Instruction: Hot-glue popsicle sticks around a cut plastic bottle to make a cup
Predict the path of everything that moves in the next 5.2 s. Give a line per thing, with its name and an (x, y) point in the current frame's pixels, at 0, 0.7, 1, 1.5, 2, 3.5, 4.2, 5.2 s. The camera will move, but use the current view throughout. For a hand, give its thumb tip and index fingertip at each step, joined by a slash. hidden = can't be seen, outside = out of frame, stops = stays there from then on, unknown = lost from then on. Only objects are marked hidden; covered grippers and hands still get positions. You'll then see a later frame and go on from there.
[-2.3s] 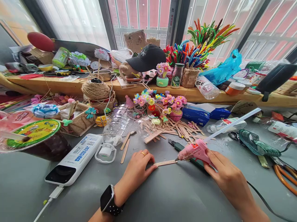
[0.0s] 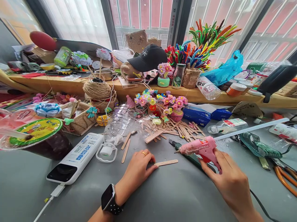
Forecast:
pink hot glue gun: (203, 148) (182, 154) (180, 155) (179, 155) (179, 156) (180, 155) (182, 155) (183, 155)
right hand: (203, 160)/(210, 149) (188, 164)/(188, 152) (188, 164)/(186, 153) (187, 164)/(186, 155) (188, 164)/(187, 155) (189, 164)/(187, 154) (191, 164)/(188, 152) (192, 164)/(190, 154)

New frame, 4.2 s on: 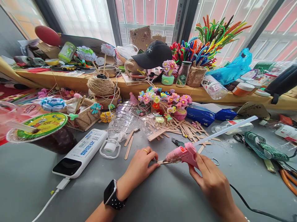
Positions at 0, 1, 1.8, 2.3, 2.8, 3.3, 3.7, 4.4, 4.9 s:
pink hot glue gun: (186, 154) (187, 154) (186, 156) (187, 157) (197, 151) (226, 144) (220, 145) (221, 146) (218, 146)
right hand: (194, 163)/(192, 152) (195, 163)/(194, 153) (194, 164)/(193, 154) (195, 165)/(194, 154) (199, 160)/(205, 151) (220, 150)/(226, 151) (213, 150)/(220, 151) (215, 150)/(221, 152) (215, 152)/(225, 147)

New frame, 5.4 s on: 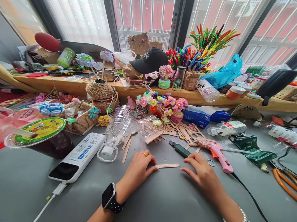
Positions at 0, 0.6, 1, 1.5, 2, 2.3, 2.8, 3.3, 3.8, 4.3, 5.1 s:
wooden popsicle stick: (167, 166) (167, 166) (167, 166) (168, 165) (169, 165) (169, 167) (174, 163) (180, 158) (174, 158) stops
left hand: (156, 168)/(154, 165) (156, 170)/(155, 164) (155, 166)/(155, 166) (155, 166)/(155, 169) (155, 166)/(155, 170) (155, 166)/(155, 170) (156, 166)/(157, 171) (157, 166)/(159, 169) (158, 167)/(160, 168) (158, 167)/(161, 166) (158, 163)/(157, 167)
right hand: (185, 167)/(185, 162) (181, 167)/(181, 163) (182, 168)/(183, 164) (184, 167)/(184, 164) (183, 167)/(183, 163) (185, 166)/(184, 161) (164, 166)/(160, 165) (166, 166)/(160, 164) (166, 166)/(161, 163) (167, 167)/(162, 162) (169, 171)/(165, 168)

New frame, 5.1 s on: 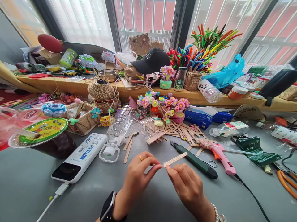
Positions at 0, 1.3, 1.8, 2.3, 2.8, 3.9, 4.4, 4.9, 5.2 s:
wooden popsicle stick: (175, 159) (172, 158) (172, 154) (172, 154) (177, 152) (199, 138) (191, 136) (180, 146) (175, 145)
cut plastic bottle with glued popsicle sticks: (153, 130) (153, 130) (153, 130) (153, 130) (153, 130) (157, 131) (169, 141) (162, 138) (163, 139)
left hand: (160, 164)/(159, 167) (165, 164)/(160, 177) (166, 162)/(163, 175) (165, 163)/(163, 175) (151, 147)/(140, 136) (153, 138)/(148, 128) (161, 144)/(167, 140) (161, 144)/(162, 136) (163, 146)/(159, 137)
right hand: (171, 172)/(167, 169) (169, 178)/(164, 170) (172, 176)/(165, 168) (171, 175)/(165, 168) (179, 162)/(176, 162) (220, 135)/(221, 137) (208, 126)/(205, 132) (191, 131)/(193, 135) (185, 132)/(187, 135)

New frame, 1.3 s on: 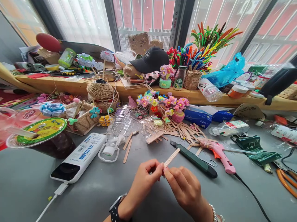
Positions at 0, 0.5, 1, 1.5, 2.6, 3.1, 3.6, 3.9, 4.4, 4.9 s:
wooden popsicle stick: (172, 157) (172, 153) (171, 154) (176, 151) (199, 138) (191, 135) (179, 145) (175, 144) (172, 144) (172, 144)
cut plastic bottle with glued popsicle sticks: (153, 129) (153, 129) (153, 129) (153, 129) (157, 131) (168, 141) (162, 138) stops
left hand: (164, 163)/(160, 177) (165, 162)/(163, 174) (165, 163)/(162, 174) (151, 147)/(139, 135) (153, 138)/(147, 128) (160, 143)/(167, 139) (160, 144)/(161, 136) (163, 146)/(159, 136) (164, 147)/(160, 137) (165, 149)/(157, 137)
right hand: (169, 177)/(164, 170) (171, 175)/(165, 168) (170, 175)/(164, 167) (178, 161)/(175, 162) (219, 135)/(221, 136) (207, 125)/(205, 131) (191, 130)/(192, 134) (185, 131)/(187, 135) (182, 132)/(183, 135) (181, 132)/(181, 133)

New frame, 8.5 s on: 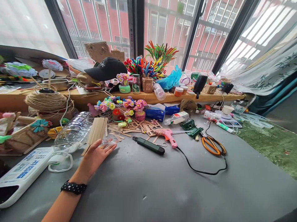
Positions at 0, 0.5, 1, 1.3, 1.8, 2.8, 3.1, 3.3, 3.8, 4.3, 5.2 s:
cut plastic bottle with glued popsicle sticks: (99, 136) (83, 140) (74, 144) (48, 149) (24, 154) (31, 153) (59, 147) (106, 141) (128, 144) (130, 145) (131, 144)
water bottle with blue cap and label: hidden (200, 133) (123, 113) (111, 116) (97, 116) (89, 116) stops
left hand: (103, 140)/(101, 142) (86, 146)/(89, 143) (58, 157)/(82, 139) (23, 165)/(71, 140) outside/(55, 140) (5, 170)/(57, 140) (38, 164)/(76, 138) (101, 154)/(109, 137) (125, 156)/(120, 137) (127, 157)/(121, 138) (126, 160)/(122, 139)

